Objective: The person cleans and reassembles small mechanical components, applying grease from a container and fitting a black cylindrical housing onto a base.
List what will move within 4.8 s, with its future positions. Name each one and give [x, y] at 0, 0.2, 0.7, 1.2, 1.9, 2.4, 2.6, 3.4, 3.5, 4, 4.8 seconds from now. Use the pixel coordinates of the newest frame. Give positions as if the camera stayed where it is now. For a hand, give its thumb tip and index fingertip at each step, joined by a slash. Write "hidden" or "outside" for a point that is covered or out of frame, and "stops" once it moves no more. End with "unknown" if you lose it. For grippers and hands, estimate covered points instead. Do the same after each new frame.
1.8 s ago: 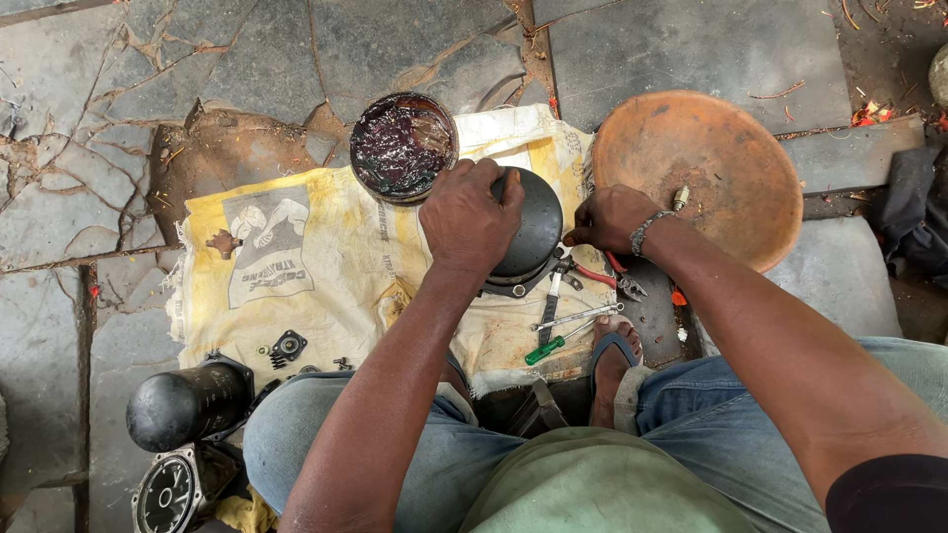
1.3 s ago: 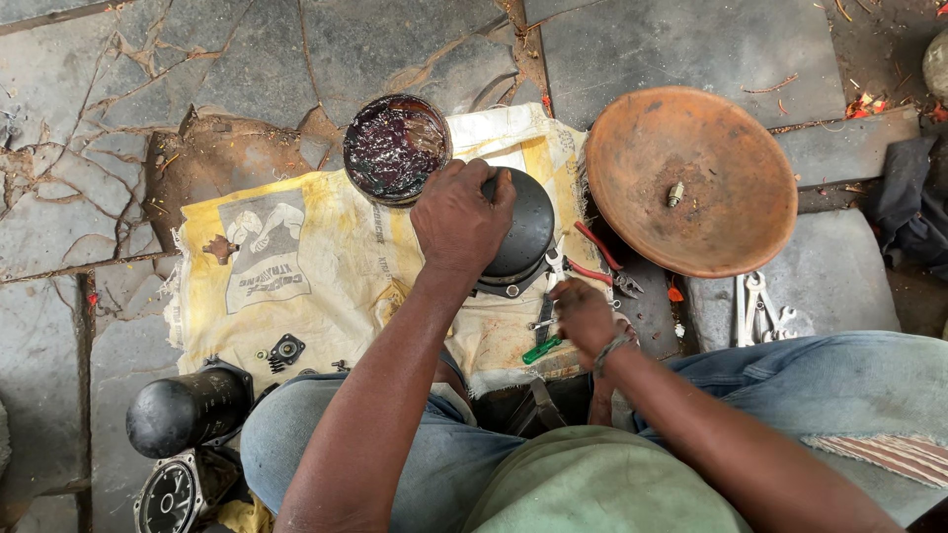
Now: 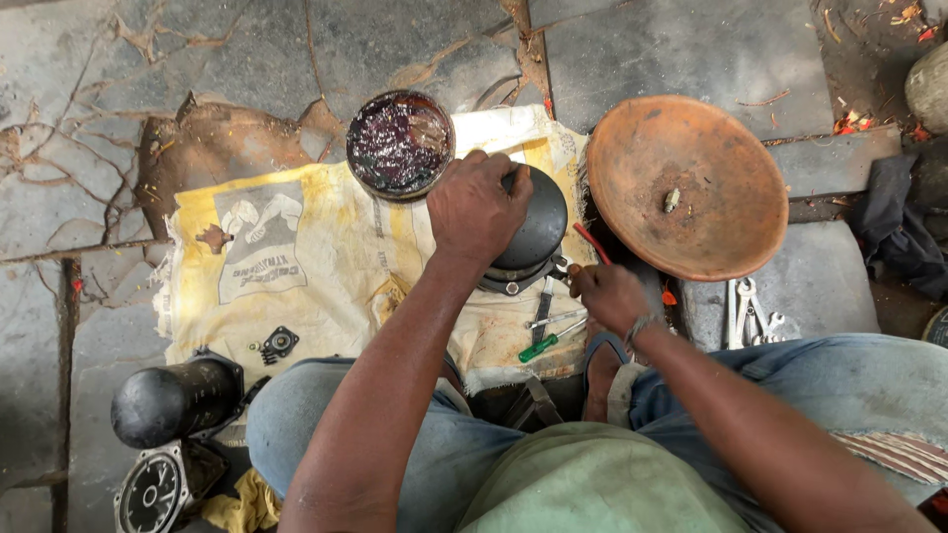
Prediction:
right hand: [578, 264]/[582, 291] [570, 254]/[586, 277] [573, 281]/[560, 295] [561, 273]/[556, 298] [566, 271]/[583, 303] [565, 277]/[565, 317] [568, 269]/[587, 303] [565, 267]/[586, 300] [562, 273]/[577, 305] [564, 274]/[574, 310] [565, 276]/[584, 312]

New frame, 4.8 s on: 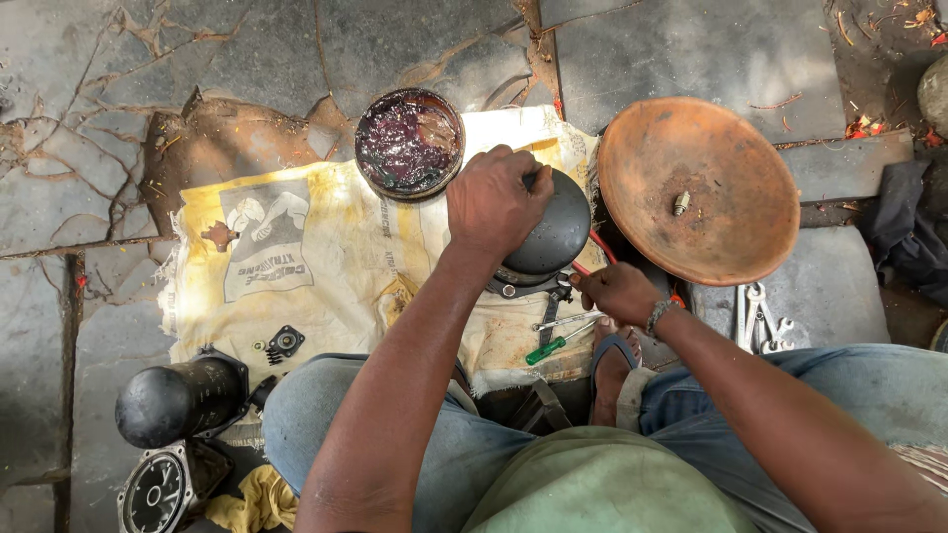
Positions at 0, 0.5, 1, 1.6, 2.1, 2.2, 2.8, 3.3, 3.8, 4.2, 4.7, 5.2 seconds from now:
silver combination wrench: [576, 283] [559, 303] [563, 288] [556, 310] [578, 251] [583, 253] [583, 226] [593, 221] [579, 218] [625, 232] [579, 331] [607, 293]
small dark bolts: hidden hidden hidden hidden hidden hidden hidden hidden hidden [533, 335] [555, 346] hidden
left hand: [546, 168]/[532, 170] [547, 174]/[530, 180] [551, 174]/[529, 180] [556, 178]/[533, 179] [580, 187]/[565, 175] [581, 190]/[569, 180] [588, 183]/[576, 181] [583, 177]/[572, 179] [575, 179]/[562, 182] [510, 281]/[530, 289] [531, 295]/[572, 298] [556, 304]/[556, 306]
right hand: [578, 273]/[596, 309] [560, 304]/[550, 333] [558, 290]/[580, 316] [561, 306]/[553, 331] [570, 252]/[566, 276] [569, 254]/[566, 279] [590, 222]/[591, 238] [585, 235]/[588, 223] [570, 231]/[577, 220] [617, 246]/[617, 247] [571, 344]/[564, 323] [578, 310]/[590, 305]

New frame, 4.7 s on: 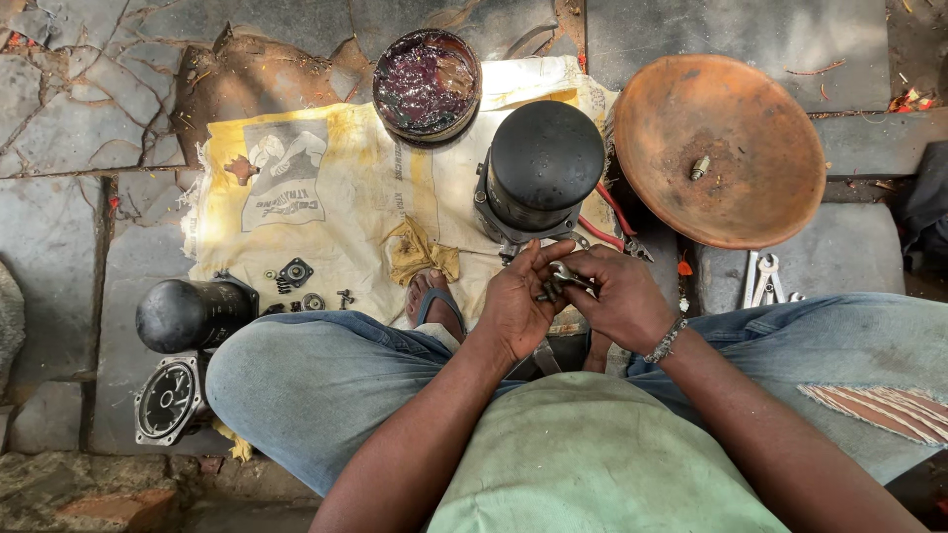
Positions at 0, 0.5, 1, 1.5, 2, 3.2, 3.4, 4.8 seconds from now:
silver combination wrench: [572, 277] [609, 249] [563, 267] [547, 268] [548, 274] [545, 281] stops
left hand: [527, 239]/[570, 245] [556, 255]/[557, 260] [535, 253]/[544, 265] [511, 242]/[525, 255] [517, 241]/[531, 253] [521, 242]/[537, 258] stops
right hand: [562, 289]/[558, 268] [578, 263]/[591, 259] [574, 296]/[582, 292] [577, 230]/[586, 219] [578, 230]/[584, 224] [575, 230]/[588, 229] [576, 232]/[585, 223] [565, 236]/[582, 222]

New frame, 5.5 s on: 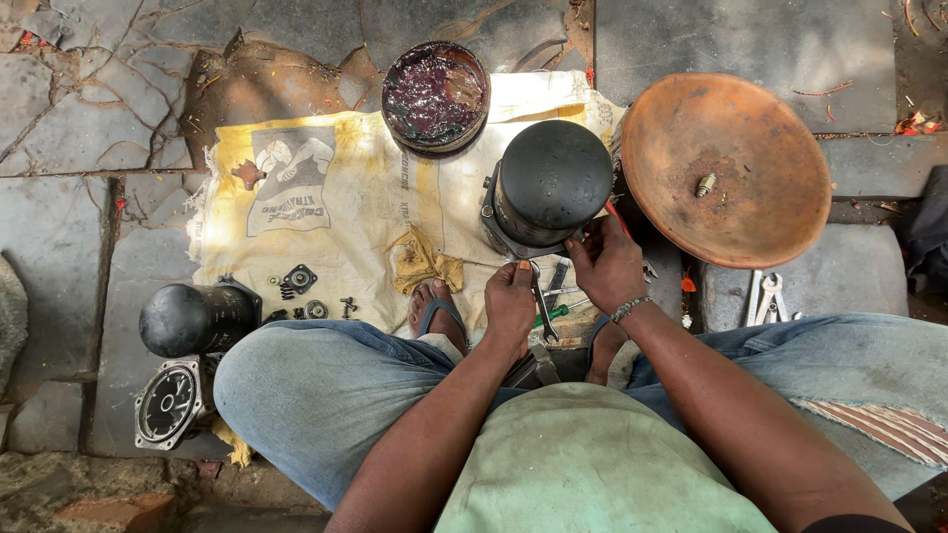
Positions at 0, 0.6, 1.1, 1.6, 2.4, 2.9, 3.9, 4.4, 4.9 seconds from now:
black cylindrical housing with base: [550, 184] [545, 185] [538, 185] [543, 189] [578, 195] [575, 182] [569, 184] stops
silver combination wrench: [541, 305] [545, 311] [563, 308] [563, 321] [612, 202] [607, 169] [596, 191] [591, 201] [586, 204]
left hand: [526, 262]/[539, 278] [535, 270]/[547, 281] [550, 265]/[557, 279] [551, 276]/[557, 293] [603, 137]/[578, 144] [598, 136]/[576, 145] stops
right hand: [570, 245]/[589, 240] [577, 247]/[586, 243] [588, 261]/[591, 246] [570, 247]/[586, 251] [622, 201]/[617, 203] [590, 182]/[593, 193] [586, 205]/[595, 208] [599, 192]/[605, 214] [585, 199]/[592, 214]

